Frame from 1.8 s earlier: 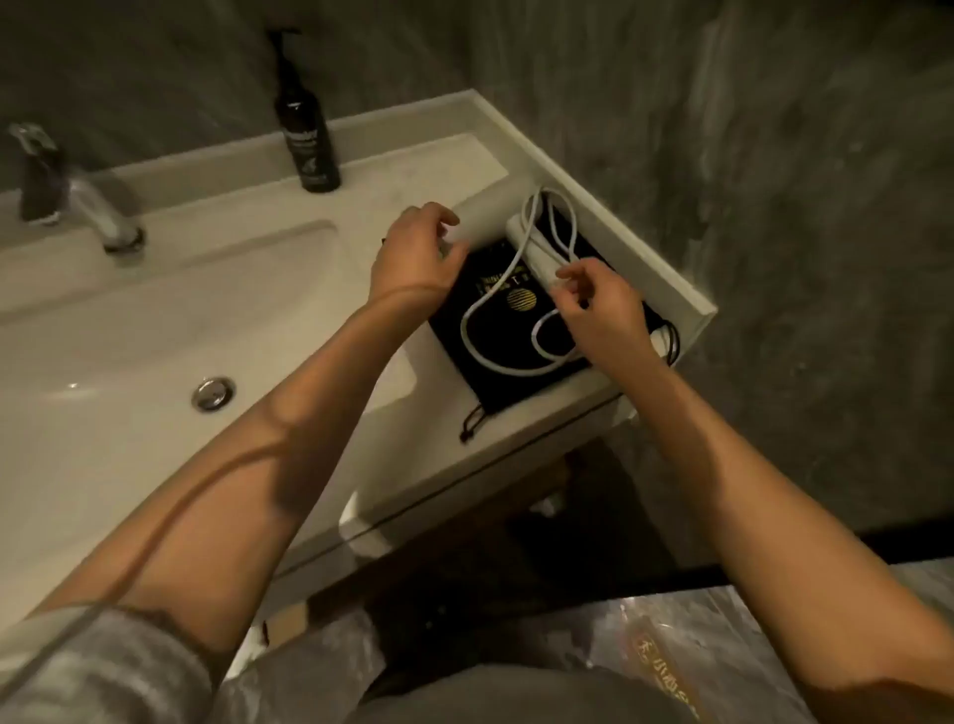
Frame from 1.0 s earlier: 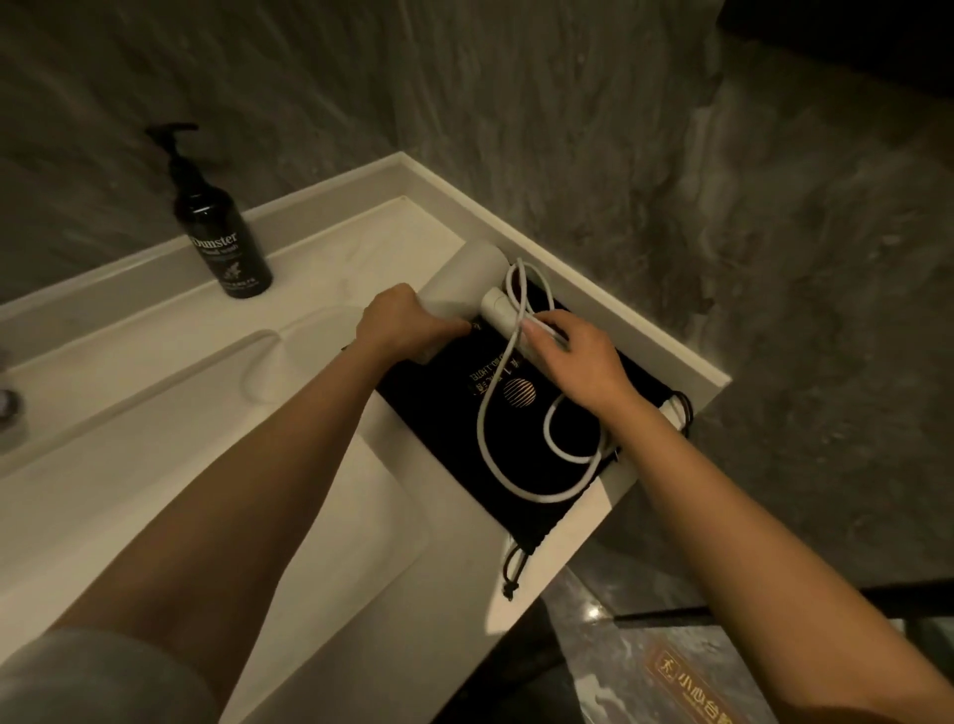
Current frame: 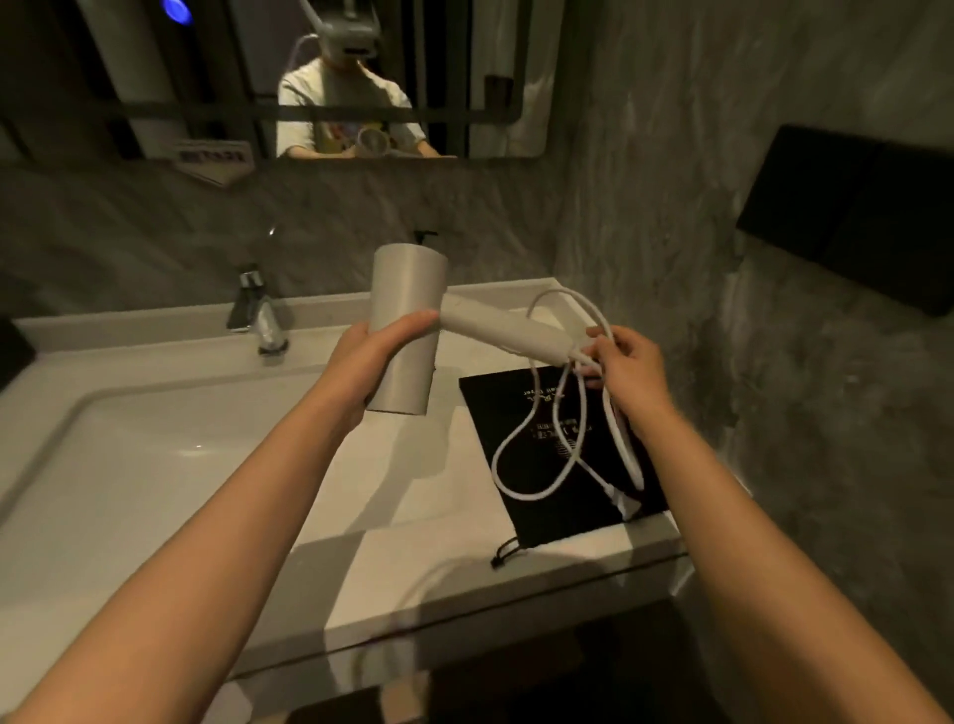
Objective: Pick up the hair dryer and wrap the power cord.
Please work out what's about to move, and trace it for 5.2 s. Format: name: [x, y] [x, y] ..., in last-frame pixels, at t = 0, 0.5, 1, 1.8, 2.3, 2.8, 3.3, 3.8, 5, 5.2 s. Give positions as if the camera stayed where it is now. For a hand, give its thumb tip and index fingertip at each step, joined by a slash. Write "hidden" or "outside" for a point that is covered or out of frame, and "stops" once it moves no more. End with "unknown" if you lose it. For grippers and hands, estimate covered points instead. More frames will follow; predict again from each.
white hair dryer with cord: [435, 313] [380, 303] [309, 265] [277, 225] [260, 116] [257, 142] [276, 156] [183, 129] [173, 146] [239, 197]
left hand: [438, 318]/[419, 327] [385, 316]/[374, 333] [312, 279]/[306, 300] [261, 254]/[286, 237] [239, 133]/[307, 177] [272, 167]/[204, 135] [229, 179]/[275, 171] [203, 148]/[155, 151] [206, 166]/[150, 162] [262, 215]/[206, 184]
right hand: [600, 337]/[584, 336] [591, 324]/[559, 376] [520, 343]/[504, 340] [355, 230]/[394, 224] [371, 194]/[334, 186] [432, 155]/[412, 154] [390, 132]/[381, 150] [391, 247]/[380, 251] [387, 205]/[378, 226] [416, 100]/[395, 106]

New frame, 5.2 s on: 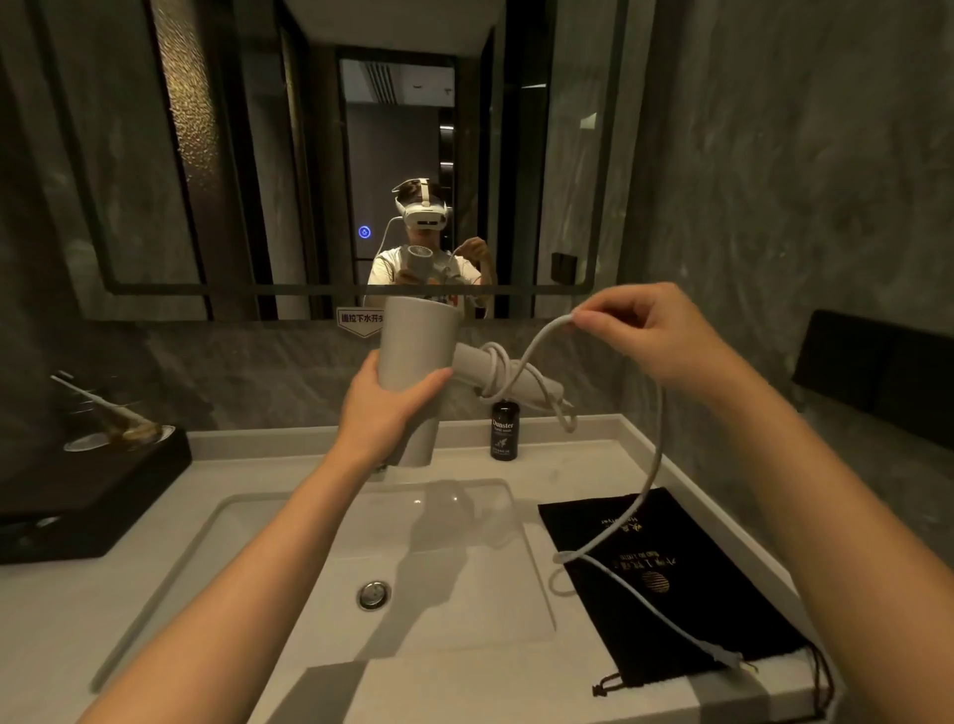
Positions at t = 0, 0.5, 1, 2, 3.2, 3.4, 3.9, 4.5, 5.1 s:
white hair dryer with cord: [447, 363] [501, 334] [465, 332] [479, 340] [494, 365] [497, 352] [444, 330] [481, 354] [473, 368]
left hand: [449, 371]/[409, 350] [487, 355]/[485, 343] [469, 338]/[417, 326] [480, 347]/[454, 349] [480, 383]/[478, 367] [483, 374]/[487, 369] [450, 338]/[404, 334] [467, 378]/[473, 374] [472, 384]/[429, 356]
right hand: [572, 314]/[561, 318] [543, 370]/[534, 358] [547, 397]/[538, 400] [549, 433]/[530, 418] [577, 410]/[556, 397] [577, 391]/[575, 403] [595, 404]/[586, 420] [596, 358]/[581, 370] [585, 387]/[575, 394]

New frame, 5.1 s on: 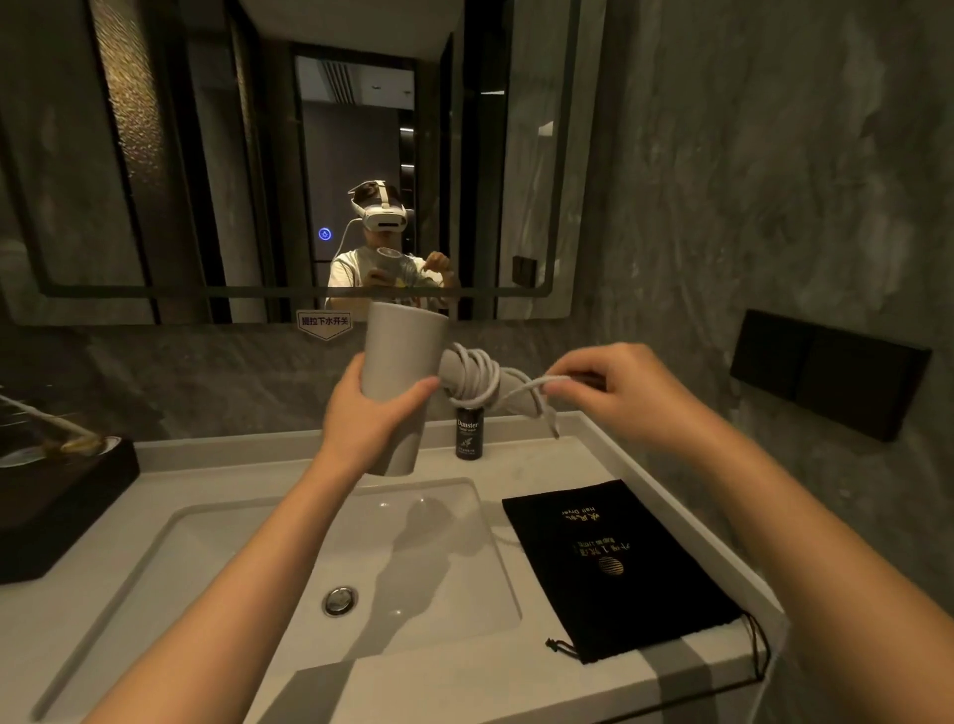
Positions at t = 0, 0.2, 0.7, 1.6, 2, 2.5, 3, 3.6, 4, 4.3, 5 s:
white hair dryer with cord: [437, 367] [442, 381] [408, 353] [477, 473] [493, 505] [476, 524] [470, 529] [438, 557] [438, 570] [449, 575] [446, 558]
left hand: [436, 382]/[393, 357] [429, 401]/[416, 373] [406, 372]/[398, 369] [375, 377]/[479, 418] [555, 437]/[543, 409] [505, 424]/[522, 439] [491, 416]/[524, 446] [496, 458]/[503, 462] [504, 474]/[507, 470] [510, 472]/[519, 484] [500, 455]/[503, 481]
right hand: [543, 383]/[534, 390] [562, 349]/[552, 349] [565, 386]/[547, 380] [534, 360]/[524, 355] [507, 379]/[518, 361] [538, 375]/[525, 356] [527, 349]/[493, 332] [503, 395]/[480, 360] [514, 400]/[500, 389] [516, 375]/[504, 384] [501, 390]/[514, 366]

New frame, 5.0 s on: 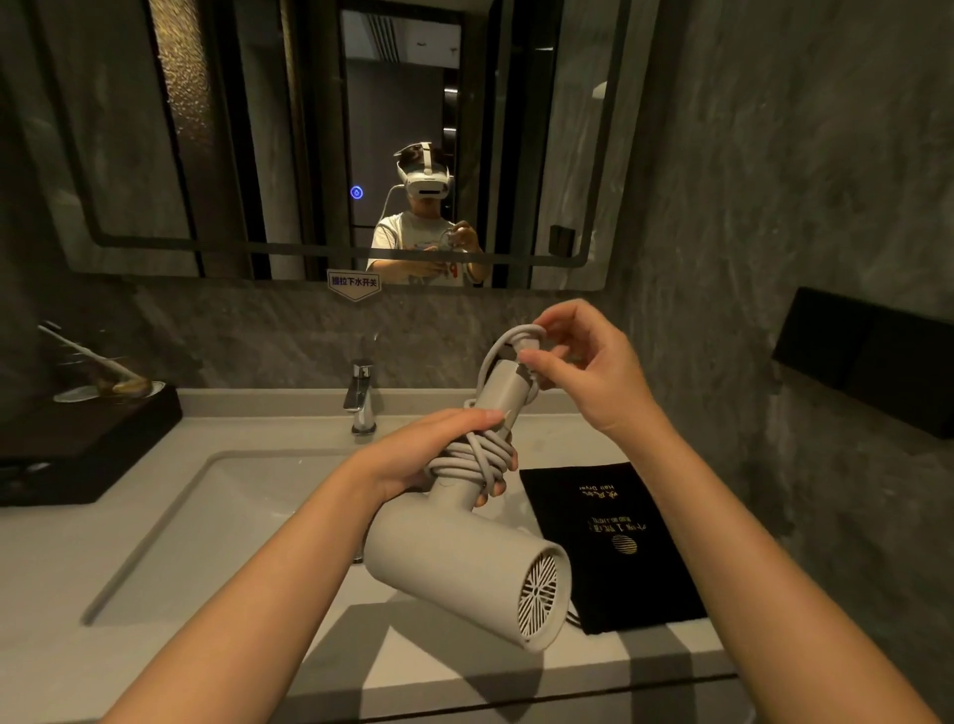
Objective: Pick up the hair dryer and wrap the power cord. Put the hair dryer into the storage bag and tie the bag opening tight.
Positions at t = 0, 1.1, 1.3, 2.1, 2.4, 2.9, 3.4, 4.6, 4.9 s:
white hair dryer with cord: [450, 517] [431, 500] [422, 501] [446, 484] [457, 420] [566, 464] [720, 569] [759, 638] [714, 638]
black drawstring storage bag: [617, 542] [617, 542] [617, 542] [617, 542] [617, 542] [617, 542] [617, 542] [628, 542] [637, 537]
left hand: [511, 420]/[515, 447] [490, 405]/[497, 432] [488, 409]/[489, 420] [520, 496]/[506, 433] [463, 400]/[393, 357] [565, 472]/[547, 429] [683, 496]/[687, 504] [616, 555]/[614, 555] [626, 543]/[627, 541]
right hand: [518, 354]/[533, 330] [508, 350]/[500, 317] [511, 360]/[497, 321] [508, 442]/[525, 448] [551, 431]/[558, 434] [596, 536]/[599, 530] [740, 647]/[753, 626] [786, 718]/[767, 723] [747, 718]/outside

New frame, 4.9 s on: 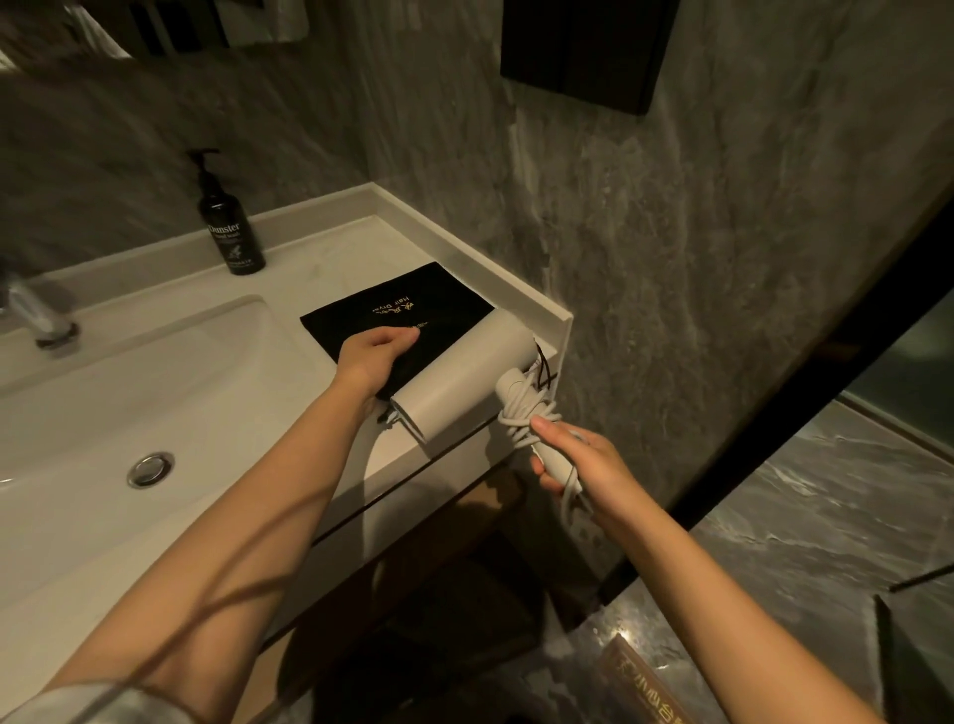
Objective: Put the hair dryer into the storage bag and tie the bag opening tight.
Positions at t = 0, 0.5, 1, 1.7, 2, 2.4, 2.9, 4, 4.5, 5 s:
white hair dryer with cord: [499, 376] [463, 387] [471, 358] [449, 340] [450, 348] [445, 355] [448, 382] [425, 349] hidden hidden
black drawstring storage bag: [410, 321] [426, 333] [407, 327] [398, 337] [401, 337] [400, 318] [401, 334] [421, 317] [387, 283] [371, 274]
left hand: [417, 332]/[415, 329] [418, 328]/[421, 324] [395, 335]/[406, 330] [387, 324]/[403, 324] [378, 313]/[396, 314] [413, 308]/[431, 322] [412, 353]/[405, 357] [324, 334]/[334, 331] [262, 213]/[269, 205] [262, 134]/[280, 144]
right hand: [532, 421]/[519, 441] [499, 414]/[485, 436] [489, 385]/[474, 401] [446, 358]/[444, 373] [451, 389]/[467, 370] [432, 375]/[455, 349] [475, 362]/[494, 342] [501, 306]/[495, 325] [492, 184]/[474, 208] [492, 94]/[492, 138]

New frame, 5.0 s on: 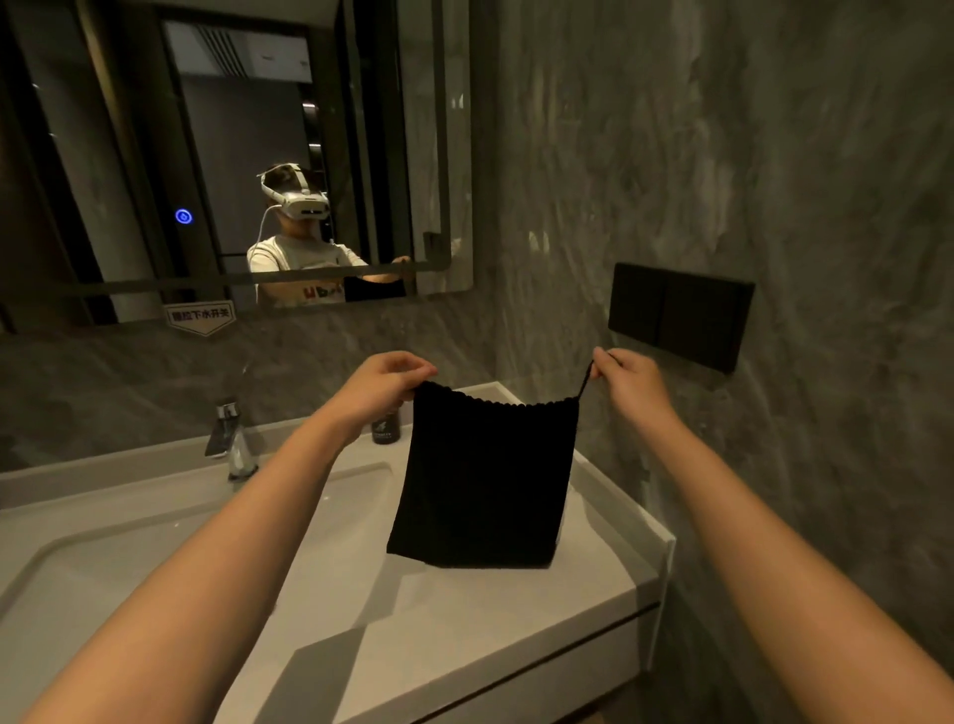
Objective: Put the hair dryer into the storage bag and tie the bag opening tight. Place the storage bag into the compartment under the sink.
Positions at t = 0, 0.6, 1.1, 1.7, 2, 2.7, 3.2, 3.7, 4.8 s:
black drawstring storage bag: [484, 481] [488, 491] [496, 485] [487, 518] [488, 514] [462, 629] outside outside outside
left hand: [430, 367]/[439, 372] [514, 290]/[520, 266] [517, 264]/[526, 291] [473, 285]/[488, 302] [498, 391]/[489, 387] [466, 549]/[476, 536] [403, 709]/[416, 704] outside/[200, 723] outside
right hand: [597, 349]/[594, 379] [521, 253]/[524, 284] [493, 344]/[485, 345] [488, 367]/[481, 389] [519, 358]/[505, 375] [469, 436]/[469, 449] [386, 718]/[401, 637] outside outside

